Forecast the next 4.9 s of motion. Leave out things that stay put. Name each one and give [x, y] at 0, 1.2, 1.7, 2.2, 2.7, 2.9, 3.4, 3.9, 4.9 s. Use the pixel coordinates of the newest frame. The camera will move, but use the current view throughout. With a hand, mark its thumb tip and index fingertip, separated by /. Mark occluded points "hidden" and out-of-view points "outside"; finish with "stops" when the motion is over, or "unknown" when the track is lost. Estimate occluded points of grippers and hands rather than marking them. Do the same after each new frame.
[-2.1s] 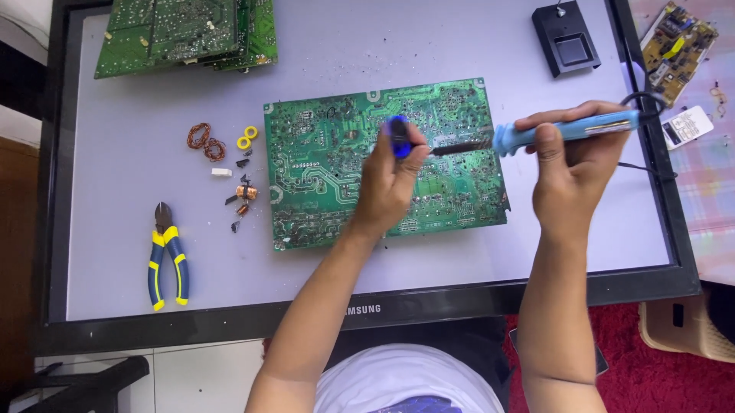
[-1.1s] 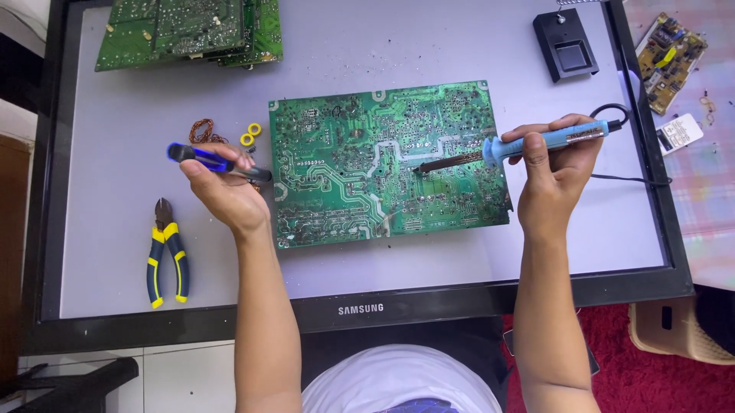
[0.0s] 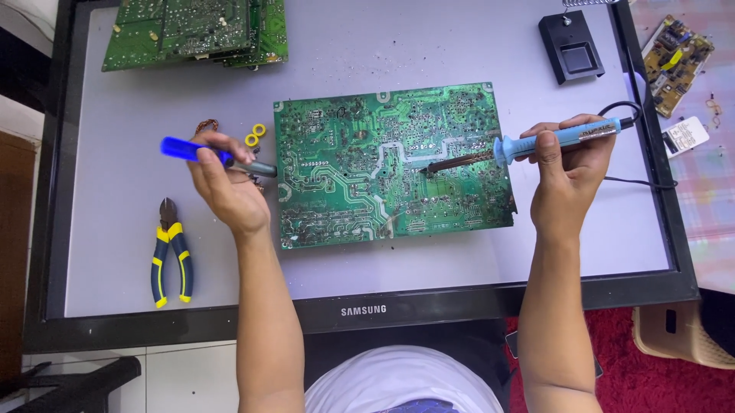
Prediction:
light blue soldering iron: [523, 147] [515, 153] [509, 135] [518, 154] [517, 153] [508, 154] [507, 154] [495, 132] [431, 77]
blue and grey desoldering pump: [220, 158] [205, 161] [207, 161] [206, 162] [212, 161] [213, 161] [217, 160] stops
left hand: [203, 154]/[223, 144] [208, 147]/[193, 141] [212, 146]/[195, 142] [209, 148]/[196, 143] [219, 147]/[204, 140] [221, 147]/[205, 140] [224, 144]/[208, 137] [233, 144]/[218, 137] [230, 147]/[218, 140]
right hand: [547, 132]/[568, 130] [530, 141]/[557, 135] [523, 120]/[547, 108] [537, 136]/[562, 136] [534, 135]/[560, 146] [517, 145]/[545, 137] [515, 137]/[543, 138] [490, 124]/[520, 110] [419, 48]/[430, 44]

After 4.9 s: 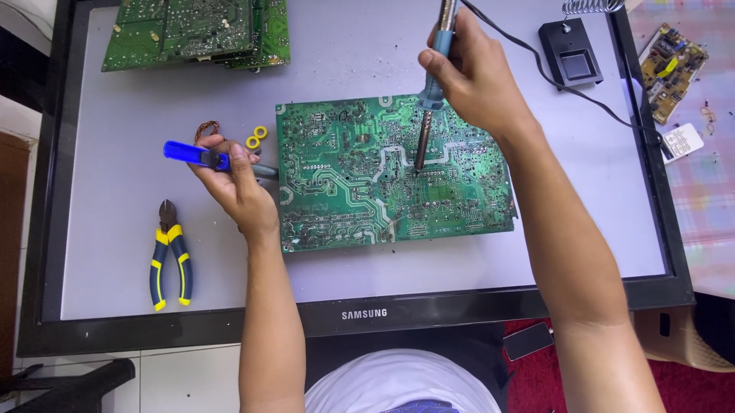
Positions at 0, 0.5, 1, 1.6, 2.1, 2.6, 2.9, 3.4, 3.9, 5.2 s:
light blue soldering iron: [435, 83] [427, 80] [431, 92] [421, 104] [496, 104] [495, 103] [493, 109] [511, 122] [518, 125] [528, 150]
right hand: [423, 54]/[434, 50] [413, 55]/[428, 50] [422, 84]/[429, 72] [412, 104]/[412, 89] [505, 78]/[516, 76] [498, 79]/[511, 76] [497, 98]/[506, 81] [514, 94]/[539, 110] [526, 114]/[537, 110] [529, 139]/[549, 137]

